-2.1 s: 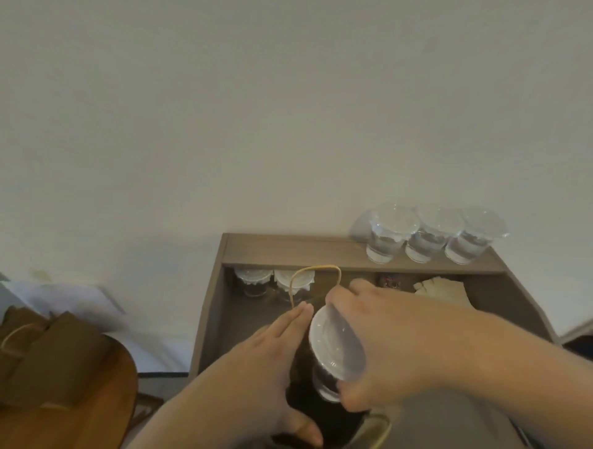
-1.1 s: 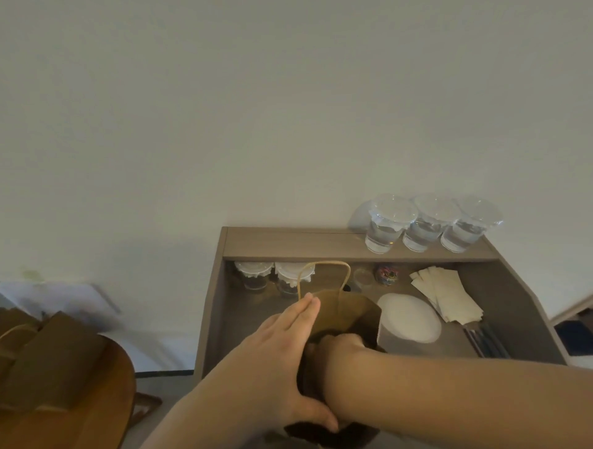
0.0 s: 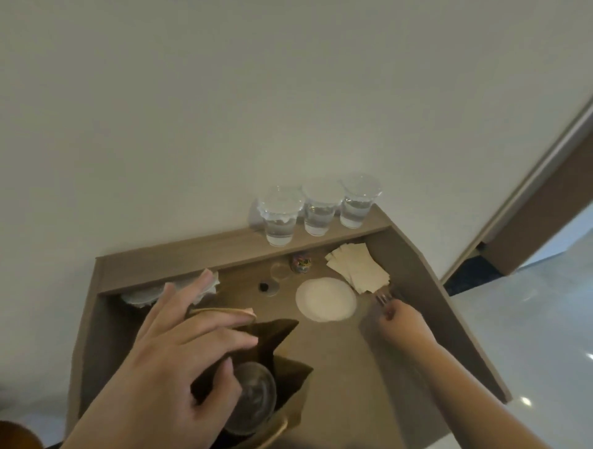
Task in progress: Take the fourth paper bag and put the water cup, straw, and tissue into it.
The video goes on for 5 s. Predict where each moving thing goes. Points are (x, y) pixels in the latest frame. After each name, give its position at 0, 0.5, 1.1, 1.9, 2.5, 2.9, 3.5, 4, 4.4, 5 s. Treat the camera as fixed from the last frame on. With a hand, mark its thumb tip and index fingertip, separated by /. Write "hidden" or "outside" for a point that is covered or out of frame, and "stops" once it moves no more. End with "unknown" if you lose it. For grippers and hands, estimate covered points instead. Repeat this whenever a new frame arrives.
brown paper bag: (255, 389) (262, 382) (204, 424) (232, 379) (249, 352) (246, 364) outside outside outside (221, 411)
black wrapped straw: hidden hidden (225, 354) hidden hidden hidden hidden hidden hidden (203, 387)
white paper tissue: (367, 268) (367, 268) (363, 268) (357, 267) (358, 264) (361, 265) (251, 376) (257, 393) hidden hidden
left hand: (231, 364)/(257, 350) (230, 353)/(245, 348) (171, 361)/(214, 344) unknown
right hand: (382, 318)/(381, 314) (395, 327)/(396, 329) (225, 374)/(220, 363) (350, 267)/(359, 263) (348, 269)/(356, 268) (373, 255)/(368, 258) (254, 339)/(283, 354) (239, 367)/(254, 388) (161, 384)/(179, 375) (290, 419)/(276, 365)

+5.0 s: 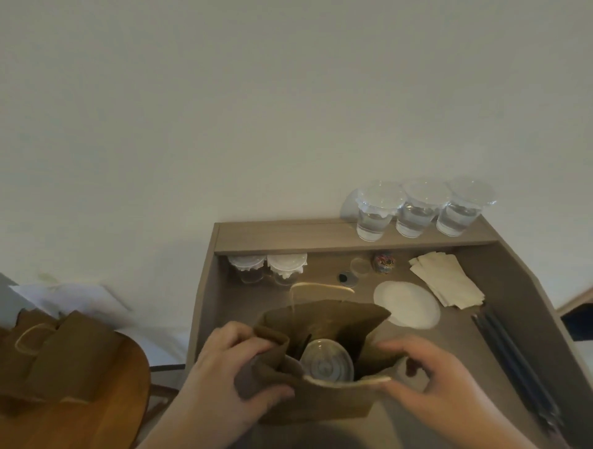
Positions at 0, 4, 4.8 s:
red paper clip: hidden (387, 295) (320, 292)
left hand: (291, 397)/(284, 358) (303, 354)/(307, 352) (315, 296)/(324, 284)
right hand: (391, 395)/(369, 346) (392, 300)/(390, 295) (334, 291)/(328, 284)

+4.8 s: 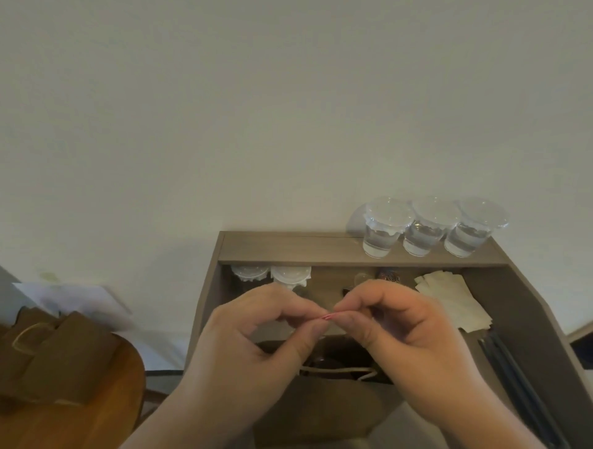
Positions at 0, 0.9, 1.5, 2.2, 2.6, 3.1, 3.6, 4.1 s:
brown paper bag: (324, 393) (327, 398) (324, 403) (322, 406) (322, 406) (317, 407) (319, 408) (323, 399)
red paper clip: (327, 317) (329, 356) (325, 354) (323, 353) (323, 355) (324, 354) (322, 356) hidden
left hand: (322, 321)/(331, 308) (323, 357)/(326, 351) (321, 356)/(324, 354) (325, 359)/(328, 352) (321, 356)/(327, 351) (321, 358)/(325, 352) (314, 358)/(324, 353) (289, 376)/(292, 347)
right hand: (342, 317)/(335, 308) (324, 344)/(329, 345) (323, 340)/(327, 345) (323, 346)/(327, 352) (327, 347)/(328, 354) (326, 350)/(328, 359) (321, 355)/(323, 360) (345, 313)/(343, 322)

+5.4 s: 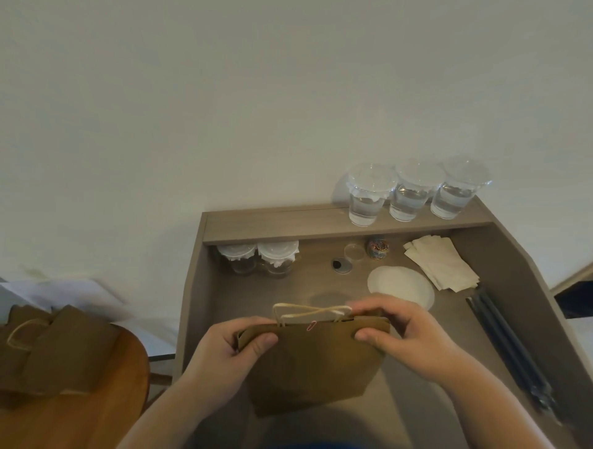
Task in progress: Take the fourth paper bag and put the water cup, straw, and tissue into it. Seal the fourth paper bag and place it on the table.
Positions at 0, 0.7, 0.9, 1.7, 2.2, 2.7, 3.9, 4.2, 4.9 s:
brown paper bag: (315, 363) (318, 364) (320, 371) outside outside outside (104, 355) (107, 344) (92, 343)
red paper clip: (311, 326) (320, 326) (330, 336) hidden hidden hidden hidden hidden hidden
left hand: (275, 334)/(287, 323) (278, 333)/(292, 318) (288, 355)/(303, 338) unknown
right hand: (355, 332)/(348, 295) (377, 326)/(357, 321) (387, 328)/(377, 323) outside outside outside (52, 329)/(42, 329) (64, 311)/(57, 312) (44, 321)/(48, 304)

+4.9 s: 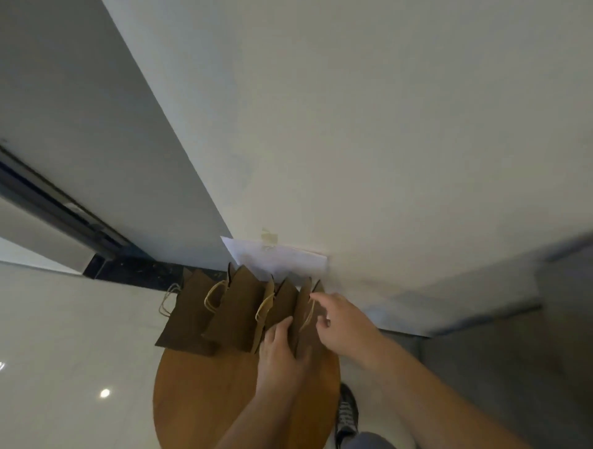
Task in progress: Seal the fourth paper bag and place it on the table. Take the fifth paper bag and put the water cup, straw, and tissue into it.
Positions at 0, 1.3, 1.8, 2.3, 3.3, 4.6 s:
brown paper bag: (309, 324) (319, 342) (319, 342) hidden hidden hidden
left hand: (312, 340)/(289, 315) outside outside outside outside outside
right hand: (317, 316)/(310, 291) outside outside outside outside outside

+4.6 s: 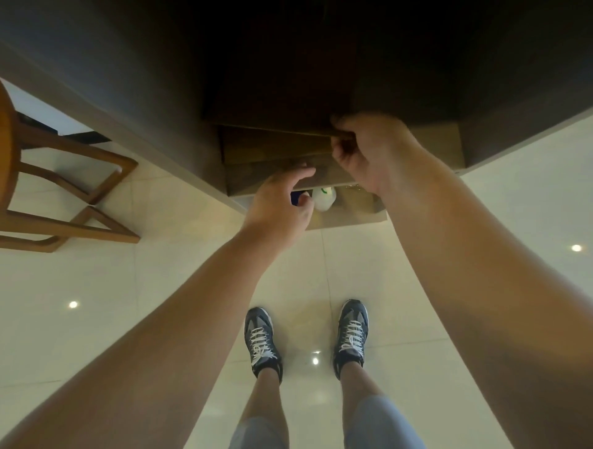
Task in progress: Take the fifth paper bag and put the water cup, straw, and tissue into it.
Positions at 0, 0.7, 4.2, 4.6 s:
brown paper bag: (287, 79) (356, 179) hidden hidden
left hand: (307, 192)/(313, 165) (314, 185)/(314, 191) unknown
right hand: (334, 124)/(336, 123) (403, 255)/(392, 235) unknown

